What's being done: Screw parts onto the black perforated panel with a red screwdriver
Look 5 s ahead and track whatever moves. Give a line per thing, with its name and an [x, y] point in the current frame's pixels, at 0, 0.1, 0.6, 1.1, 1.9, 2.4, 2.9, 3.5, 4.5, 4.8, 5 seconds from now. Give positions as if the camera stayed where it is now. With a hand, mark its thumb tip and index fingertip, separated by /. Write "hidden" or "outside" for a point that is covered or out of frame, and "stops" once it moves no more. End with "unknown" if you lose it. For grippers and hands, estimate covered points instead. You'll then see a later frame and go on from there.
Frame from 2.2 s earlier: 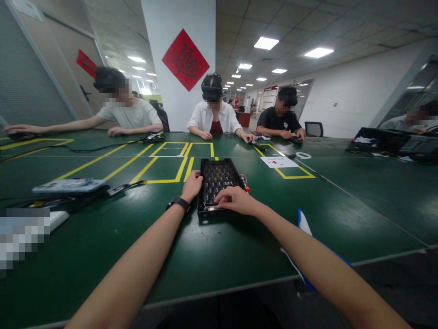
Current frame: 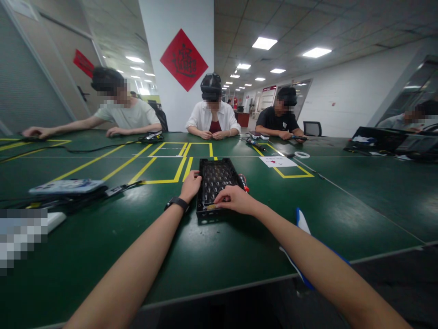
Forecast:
right hand: [217, 207]/[215, 204] [217, 207]/[216, 205] [217, 207]/[215, 202] [217, 209]/[214, 197] [218, 208]/[218, 201] [217, 208]/[219, 202] [217, 208]/[217, 205] [230, 189]/[228, 189] [223, 186]/[223, 186] [219, 188]/[220, 188] [211, 197]/[210, 193]

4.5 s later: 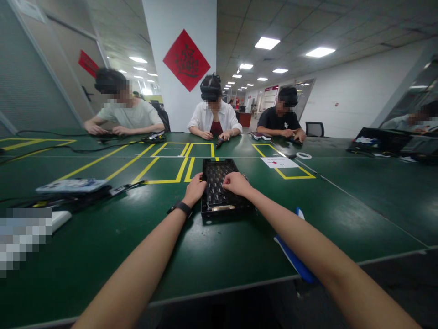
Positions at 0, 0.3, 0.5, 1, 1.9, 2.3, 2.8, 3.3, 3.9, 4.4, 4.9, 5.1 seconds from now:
red and black screwdriver: [247, 188] [247, 188] [247, 188] [247, 188] [247, 188] [247, 188] [247, 188] [252, 190] [240, 173] [237, 172] [242, 166] [241, 165]
right hand: [225, 187]/[225, 188] [221, 190]/[221, 189] [213, 199]/[212, 194] [211, 203]/[212, 201] [212, 204]/[211, 204] [211, 206]/[210, 207] [210, 199]/[211, 201] [248, 188]/[253, 189] [244, 163]/[236, 166] [239, 167]/[233, 172] stops

